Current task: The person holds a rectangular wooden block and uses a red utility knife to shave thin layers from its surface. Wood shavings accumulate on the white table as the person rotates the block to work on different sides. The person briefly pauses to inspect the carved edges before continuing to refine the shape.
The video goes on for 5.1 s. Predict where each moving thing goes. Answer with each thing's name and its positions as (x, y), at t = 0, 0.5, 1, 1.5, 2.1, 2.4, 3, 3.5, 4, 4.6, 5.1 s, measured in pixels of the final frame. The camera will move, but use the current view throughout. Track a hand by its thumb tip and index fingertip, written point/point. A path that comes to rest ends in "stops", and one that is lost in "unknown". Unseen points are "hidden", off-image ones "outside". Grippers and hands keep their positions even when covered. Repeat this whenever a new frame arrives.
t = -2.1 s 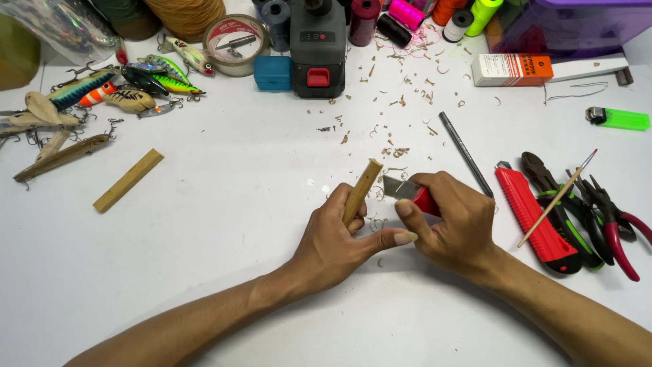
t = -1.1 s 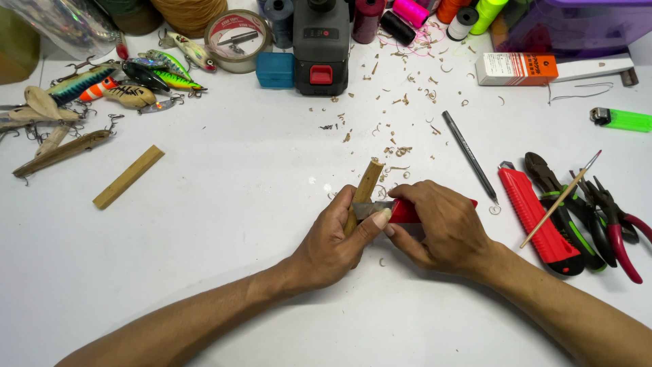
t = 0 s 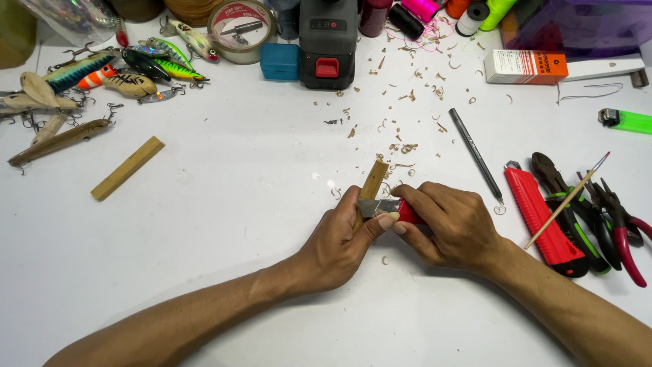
rectangular wooden block: (370, 193) (371, 193) (372, 193) (370, 196) (369, 197) (369, 196) (368, 202) (363, 204) (362, 206) stops
left hand: (382, 219)/(376, 221) (382, 214)/(371, 223) (386, 210)/(385, 195) (389, 219)/(384, 214) (386, 212)/(379, 213) (383, 212)/(373, 220) (388, 207)/(384, 202) (385, 210)/(384, 204) (387, 208)/(367, 219) (390, 204)/(369, 223) (392, 202)/(370, 226)

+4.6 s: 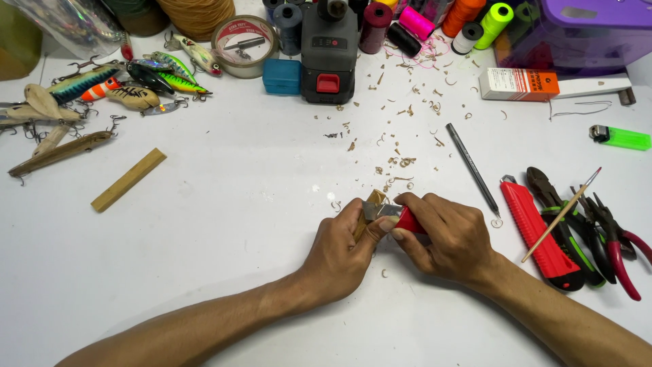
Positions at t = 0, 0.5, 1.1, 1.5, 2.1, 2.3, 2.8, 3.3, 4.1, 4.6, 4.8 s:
rectangular wooden block: (363, 221) (363, 224) (366, 222) (364, 216) (366, 215) (368, 215) (368, 214) (371, 216) (371, 210) (373, 210) (372, 217)
red utility knife with exposed blade: (407, 219) (410, 221) (415, 220) (423, 215) (403, 235) (402, 234) (401, 235) (402, 235) (405, 228) (407, 227) (410, 223)
left hand: (390, 218)/(369, 237) (392, 216)/(369, 240) (399, 215)/(357, 243) (407, 243)/(370, 235) (411, 265)/(378, 238) (402, 261)/(376, 236) (404, 259)/(375, 227) (401, 257)/(380, 230) (403, 251)/(390, 229) (401, 246)/(390, 236) (404, 243)/(388, 238)
right hand: (396, 228)/(402, 199) (398, 228)/(407, 200) (402, 227)/(411, 204) (405, 228)/(413, 200) (386, 251)/(395, 216) (388, 253)/(393, 214) (389, 258)/(393, 217) (389, 258)/(395, 218) (390, 246)/(397, 212) (389, 241)/(399, 211) (390, 236)/(402, 210)

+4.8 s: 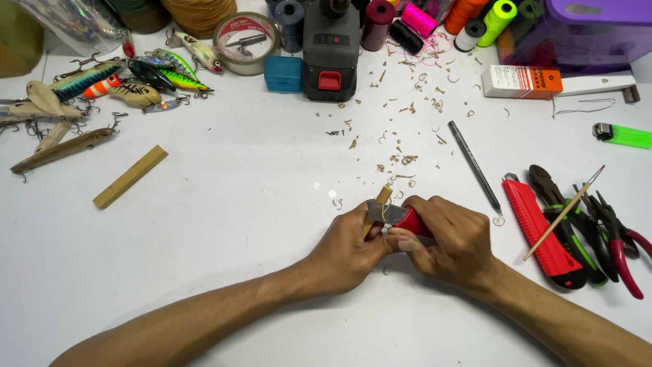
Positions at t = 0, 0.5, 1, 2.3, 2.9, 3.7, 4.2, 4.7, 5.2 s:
left hand: (406, 241)/(390, 236) (408, 230)/(376, 240) (414, 238)/(362, 243) (411, 256)/(387, 226) (400, 238)/(384, 225) (402, 221)/(385, 233) (400, 219)/(391, 229) (392, 219)/(387, 220) (392, 221)/(387, 222)
right hand: (392, 234)/(404, 208) (395, 230)/(409, 208) (407, 232)/(413, 209) (389, 244)/(401, 213) (393, 238)/(396, 206) (397, 235)/(401, 202) (396, 228)/(401, 198) stops

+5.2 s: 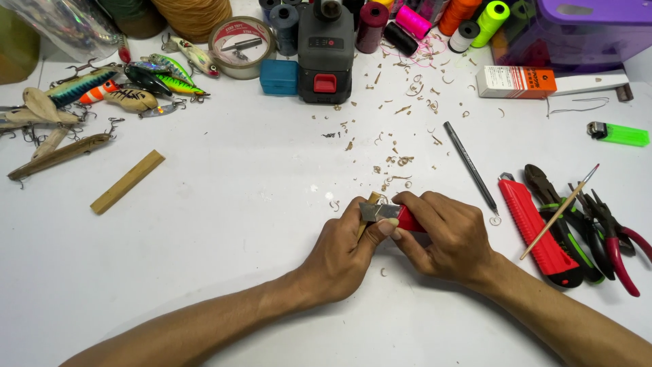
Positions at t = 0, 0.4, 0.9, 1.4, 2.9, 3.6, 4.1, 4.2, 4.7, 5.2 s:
rectangular wooden block: (363, 223) (366, 221) (363, 224) (364, 222) (347, 196) (348, 199) (349, 196) stops
red utility knife with exposed blade: (407, 218) (408, 220) (407, 218) (409, 218) (431, 201) (414, 211) (396, 219) (394, 217) (389, 212) (388, 212)
left hand: (388, 222)/(384, 223) (391, 224)/(382, 224) (389, 219)/(376, 234) (390, 216)/(389, 222) (365, 200)/(361, 202) (397, 245)/(353, 216) (393, 246)/(355, 220) (392, 242)/(358, 217) (390, 246)/(361, 219) (393, 239)/(366, 217)
right hand: (394, 226)/(401, 200) (395, 229)/(401, 202) (390, 226)/(402, 200) (388, 222)/(404, 201) (413, 211)/(427, 177) (397, 222)/(406, 195) (381, 230)/(388, 202) (381, 244)/(387, 200) (370, 226)/(377, 192) (372, 228)/(378, 194)

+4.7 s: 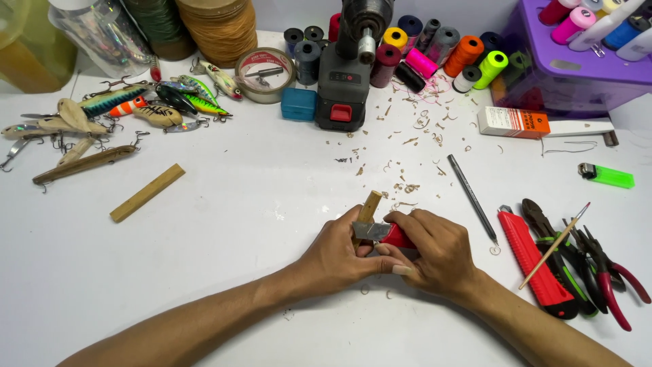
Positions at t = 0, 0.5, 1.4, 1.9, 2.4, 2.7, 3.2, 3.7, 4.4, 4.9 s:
red utility knife with exposed blade: (399, 236) (398, 236) (403, 232) (405, 230) (409, 229) (406, 229) (406, 230) (409, 228) (415, 228) (425, 220)
left hand: (401, 268)/(372, 241) (404, 261)/(378, 240) (396, 253)/(375, 240) (398, 246)/(366, 246) (392, 243)/(385, 240) (385, 234)/(380, 240) (389, 229)/(380, 244) (383, 224)/(376, 245) (401, 225)/(357, 249) (414, 260)/(365, 247)
right hand: (382, 248)/(388, 216) (383, 251)/(388, 218) (386, 243)/(394, 218) (387, 240)/(402, 217) (390, 241)/(398, 210) (391, 239)/(395, 207) (389, 240)/(395, 209) (392, 236)/(399, 207) (402, 233)/(407, 213) (414, 229)/(419, 204)

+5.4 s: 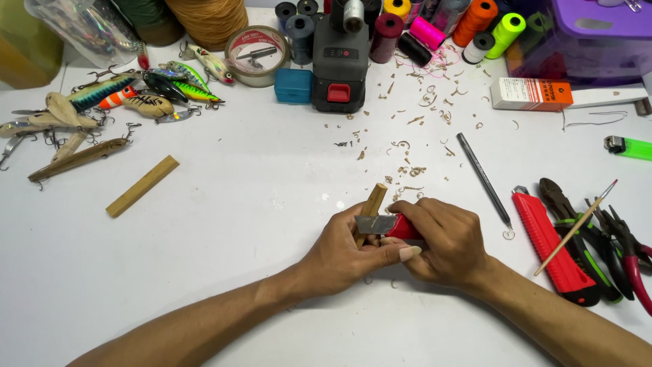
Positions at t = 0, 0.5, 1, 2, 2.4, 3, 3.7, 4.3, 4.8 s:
red utility knife with exposed blade: (402, 227) (402, 228) (402, 227) (403, 227) (405, 225) (408, 223) (410, 217) stops
left hand: (405, 255)/(385, 237) (406, 250)/(392, 236) (404, 243)/(390, 231) (403, 237)/(386, 256) (398, 235)/(386, 242) (402, 232)/(369, 241) (410, 230)/(389, 234) (394, 223)/(388, 222) (404, 237)/(394, 217)
right hand: (390, 250)/(392, 209) (389, 245)/(394, 211) (389, 248)/(396, 208) (392, 240)/(398, 205) (395, 238)/(402, 207) (395, 234)/(406, 207) (401, 225)/(406, 204) (395, 225)/(407, 202) (396, 222)/(407, 202)

